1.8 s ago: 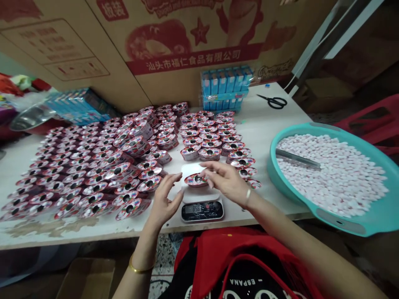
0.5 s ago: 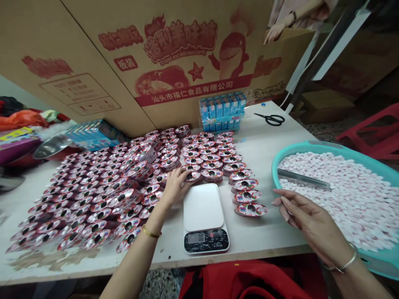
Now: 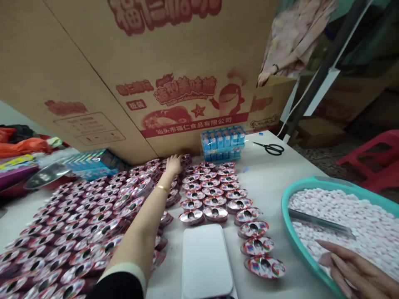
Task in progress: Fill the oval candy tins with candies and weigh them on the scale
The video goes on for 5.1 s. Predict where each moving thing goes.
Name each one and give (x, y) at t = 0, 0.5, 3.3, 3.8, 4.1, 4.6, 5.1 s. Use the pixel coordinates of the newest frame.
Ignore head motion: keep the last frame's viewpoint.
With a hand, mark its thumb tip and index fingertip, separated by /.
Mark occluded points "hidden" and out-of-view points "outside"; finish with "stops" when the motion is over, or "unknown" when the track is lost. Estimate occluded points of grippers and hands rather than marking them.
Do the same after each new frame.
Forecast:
oval red candy tin: (184, 160) (180, 157) (176, 274) stops
handful of small white candies: hidden hidden hidden (394, 276) (391, 284) (255, 295) hidden
left hand: (184, 163)/(183, 155) (180, 159)/(178, 153) outside outside outside outside/(162, 280) outside/(156, 273)

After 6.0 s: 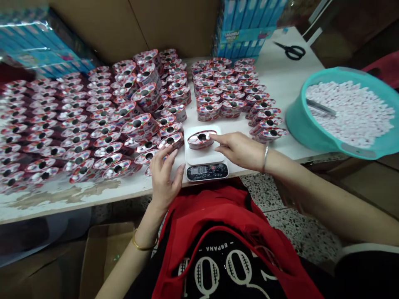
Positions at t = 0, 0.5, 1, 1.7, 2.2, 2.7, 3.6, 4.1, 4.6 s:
left hand: (183, 166)/(180, 151) (183, 166)/(181, 152) (181, 171)/(183, 162) (182, 176)/(183, 169) stops
right hand: (214, 149)/(204, 142) (201, 136)/(199, 139) (206, 119)/(204, 124) (197, 133)/(200, 135) (311, 125)/(318, 128) unknown

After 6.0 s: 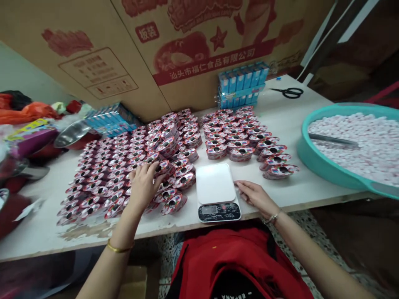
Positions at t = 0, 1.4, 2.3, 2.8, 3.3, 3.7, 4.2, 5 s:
oval red candy tin: (159, 169) (211, 177) stops
handful of small white candies: hidden hidden hidden hidden (342, 140) hidden hidden (247, 198)
left hand: (164, 174)/(160, 163) (179, 207)/(179, 197) unknown
right hand: (237, 183)/(234, 184) (212, 170)/(212, 175) (280, 131)/(281, 132) (337, 154)/(339, 154) (329, 132)/(334, 136) (213, 175)/(209, 178) (211, 170)/(213, 173) (241, 190)/(242, 192)

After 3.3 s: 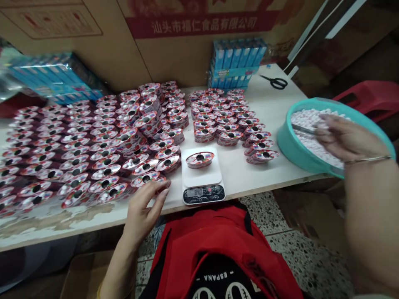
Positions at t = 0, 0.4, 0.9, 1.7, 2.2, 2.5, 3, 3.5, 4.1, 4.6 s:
oval red candy tin: (200, 159) (200, 159) (200, 159) (200, 159) (237, 143) stops
oval red candy tin: (125, 139) (125, 139) (125, 139) (125, 139) (125, 139) (123, 140) (199, 157) stops
handful of small white candies: (322, 127) hidden hidden (234, 179) (245, 193) (239, 191) (238, 187) (235, 176) hidden hidden
left hand: (167, 190)/(171, 181) (169, 198)/(173, 189) (165, 197)/(169, 188) (203, 168)/(201, 148) (235, 145)/(232, 132) (134, 136)/(113, 122) (202, 163)/(199, 153) (171, 189)/(171, 180) (178, 202)/(180, 197) (181, 201)/(183, 196)
right hand: (314, 119)/(316, 123) (203, 156)/(198, 159) (201, 151)/(203, 154) (230, 171)/(229, 174) (239, 182)/(235, 185) (232, 182)/(229, 183) (234, 183)/(231, 180) (227, 178)/(224, 173) (202, 159)/(198, 159) (200, 155)/(196, 156)

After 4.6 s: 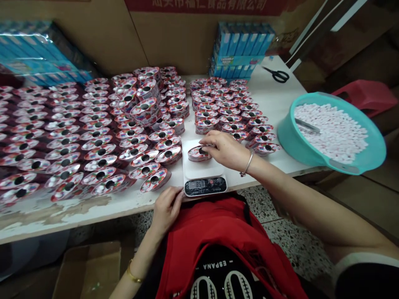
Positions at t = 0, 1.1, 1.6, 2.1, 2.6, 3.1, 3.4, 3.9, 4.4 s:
oval red candy tin: (199, 154) (199, 154) (243, 145) stops
oval red candy tin: (144, 110) (144, 110) (144, 110) (139, 109) (202, 152) stops
handful of small white candies: hidden (232, 161) (244, 183) (244, 177) (243, 170) (242, 163) hidden hidden hidden
left hand: (182, 194)/(185, 190) (196, 168)/(189, 148) (249, 152)/(247, 142) (152, 110)/(145, 111) (204, 157)/(206, 143) (166, 165)/(166, 154) (166, 171)/(165, 159) (169, 175)/(171, 168) (172, 174)/(174, 168)
right hand: (205, 147)/(199, 148) (228, 156)/(225, 156) (243, 177)/(239, 180) (230, 168)/(224, 165) (230, 164)/(225, 164) (234, 159)/(232, 159) (214, 143)/(213, 148) (207, 141)/(201, 140) (300, 141)/(305, 142)

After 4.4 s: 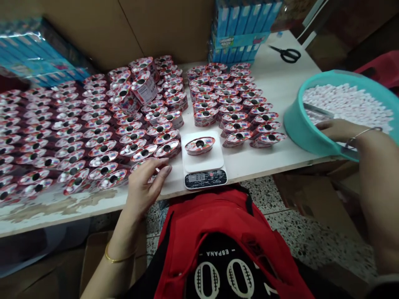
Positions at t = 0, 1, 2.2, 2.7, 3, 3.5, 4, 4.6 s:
oval red candy tin: (199, 145) (199, 145) (199, 145) (199, 145) (237, 148) (253, 142) stops
oval red candy tin: (145, 87) (145, 87) (145, 87) (145, 87) (145, 87) (146, 87) (138, 82) (204, 147)
left hand: (168, 169)/(170, 162) (172, 173)/(176, 168) (202, 160)/(202, 141) (199, 155)/(194, 133) (238, 152)/(242, 136) (170, 90)/(162, 76) (148, 84)/(140, 76) (205, 150)/(206, 144)
right hand: (308, 128)/(314, 130) (201, 138)/(197, 140) (226, 147)/(220, 145) (238, 137)/(230, 135) (261, 163)/(253, 162) (257, 170)/(249, 166) (246, 169)/(239, 168) (241, 169)/(235, 167)

